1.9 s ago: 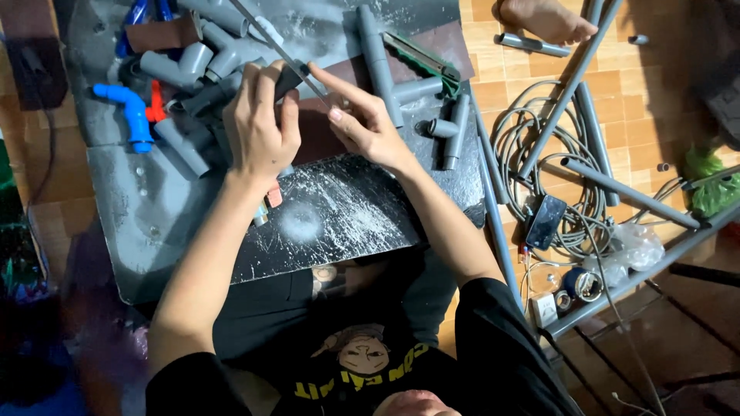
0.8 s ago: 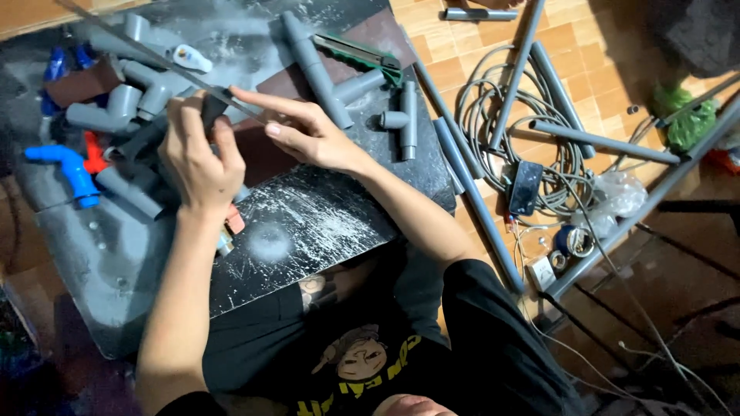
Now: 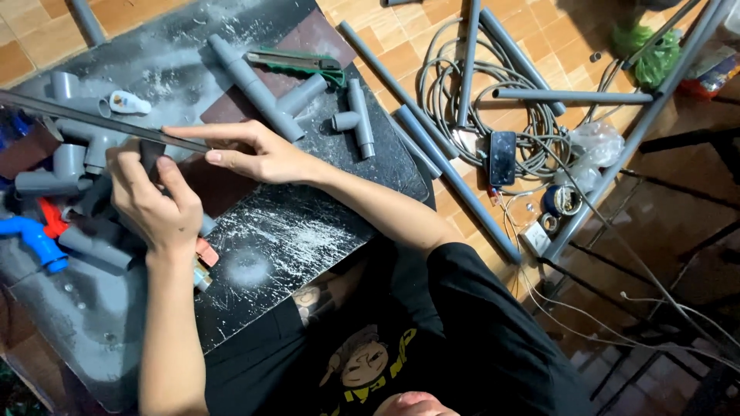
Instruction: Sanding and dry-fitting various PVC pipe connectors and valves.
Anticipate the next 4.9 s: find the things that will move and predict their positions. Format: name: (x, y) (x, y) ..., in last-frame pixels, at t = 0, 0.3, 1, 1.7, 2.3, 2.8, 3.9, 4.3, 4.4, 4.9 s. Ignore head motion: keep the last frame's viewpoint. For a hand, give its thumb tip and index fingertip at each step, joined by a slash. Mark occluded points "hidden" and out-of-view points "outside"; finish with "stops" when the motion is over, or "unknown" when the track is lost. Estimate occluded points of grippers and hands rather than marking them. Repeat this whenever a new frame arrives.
long metal file with black handle: (121, 127) (120, 128) (119, 119) (105, 122) (181, 109) (150, 139) (154, 126) (160, 120) (160, 119) (121, 111)
right hand: (207, 157)/(174, 131) (207, 158)/(173, 128) (205, 154)/(175, 125) (206, 162)/(171, 131) (214, 141)/(185, 102) (211, 160)/(185, 120) (210, 156)/(183, 120) stops

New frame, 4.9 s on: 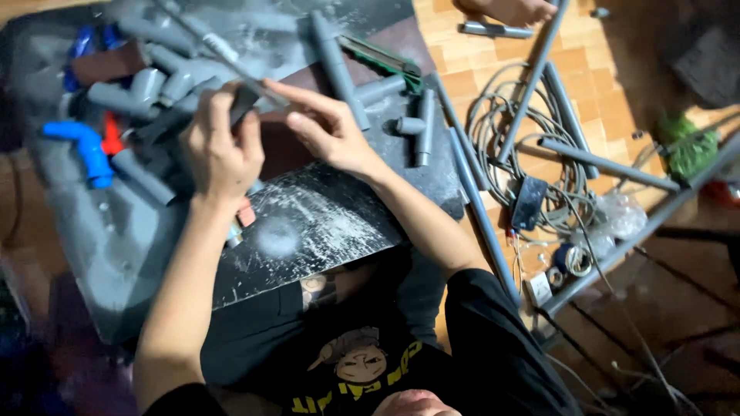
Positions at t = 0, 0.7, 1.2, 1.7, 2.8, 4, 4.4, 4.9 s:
short gray PVC pipe: (242, 104) (228, 110) (230, 114) (231, 116) (232, 115) (245, 104) stops
long metal file with black handle: (225, 60) (218, 71) (215, 83) (219, 81) (223, 74) (251, 86) (254, 89) (263, 82)
left hand: (253, 107)/(237, 88) (242, 114)/(225, 103) (248, 111)/(231, 96) (244, 116)/(228, 104) (246, 118)/(228, 98) (253, 115)/(236, 88) stops

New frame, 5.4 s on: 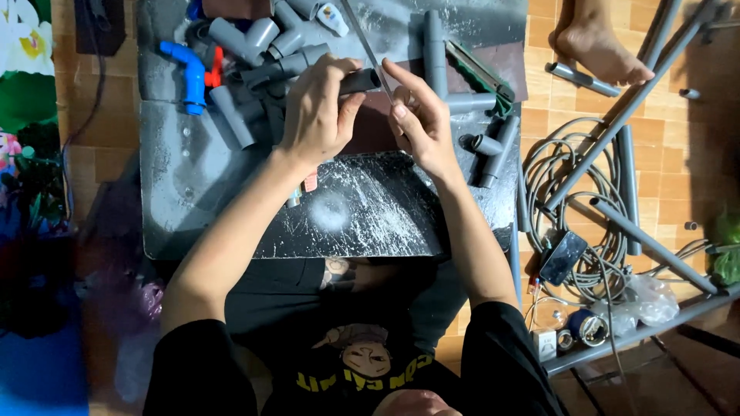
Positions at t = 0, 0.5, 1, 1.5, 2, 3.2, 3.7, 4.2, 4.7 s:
right hand: (394, 106)/(389, 65) (390, 108)/(382, 76) (396, 106)/(393, 65) (388, 110)/(381, 77) (396, 103)/(391, 68) (389, 105)/(381, 72) stops

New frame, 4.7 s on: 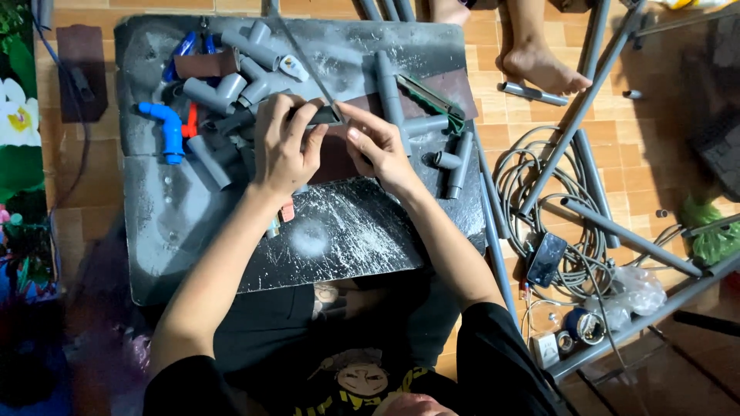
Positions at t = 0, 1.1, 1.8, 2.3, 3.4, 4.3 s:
long metal file with black handle: (321, 88) (346, 83) (340, 86) (335, 95) (325, 87) (339, 87)
right hand: (350, 132)/(338, 104) (360, 122)/(353, 90) (355, 123)/(344, 95) (353, 126)/(343, 93) (351, 127)/(341, 96) (353, 122)/(346, 90)

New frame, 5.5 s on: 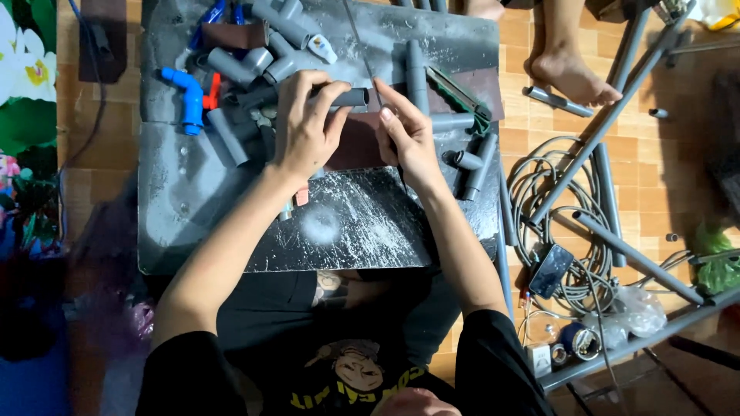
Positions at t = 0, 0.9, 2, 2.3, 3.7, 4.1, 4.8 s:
short gray PVC pipe: (342, 98) (346, 99) (344, 98) (345, 95) (339, 126) (338, 128) (341, 109)
long metal file with black handle: (371, 76) (381, 81) (393, 76) (389, 73) (392, 76) (401, 79) (417, 77)
left hand: (346, 108)/(344, 86) (351, 106)/(346, 84) (352, 104)/(347, 83) (352, 105)/(346, 82) (360, 115)/(357, 109) (357, 113)/(354, 112) (353, 116)/(344, 88)
right hand: (382, 112)/(376, 81) (391, 105)/(380, 80) (406, 97)/(387, 80) (405, 98)/(380, 86) (402, 98)/(361, 119) (391, 106)/(370, 118) (381, 113)/(387, 102)

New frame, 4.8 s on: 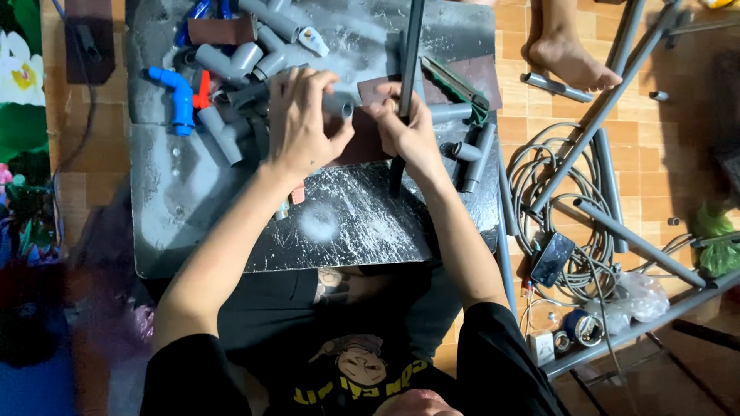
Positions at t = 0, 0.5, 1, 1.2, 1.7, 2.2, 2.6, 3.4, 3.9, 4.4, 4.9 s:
short gray PVC pipe: (333, 104) (358, 116) (357, 129) (357, 128) (348, 110) (336, 128) (334, 131) (329, 130) (331, 126) (328, 126) (334, 122)
long metal file with black handle: (409, 69) (441, 66) (427, 70) (421, 72) (398, 80) (394, 79) (392, 80) (383, 82) stops
left hand: (345, 111)/(334, 82) (358, 127)/(359, 104) (353, 143)/(355, 121) (351, 140)/(355, 117) (347, 125)/(350, 103) (359, 109)/(350, 102) (359, 114)/(350, 110) (346, 110)/(342, 109) stops
right hand: (373, 107)/(379, 96) (421, 93)/(430, 66) (417, 94)/(427, 59) (418, 87)/(421, 54) (392, 94)/(387, 91) (391, 98)/(369, 113) (388, 102)/(366, 115) (380, 106)/(357, 113) stops

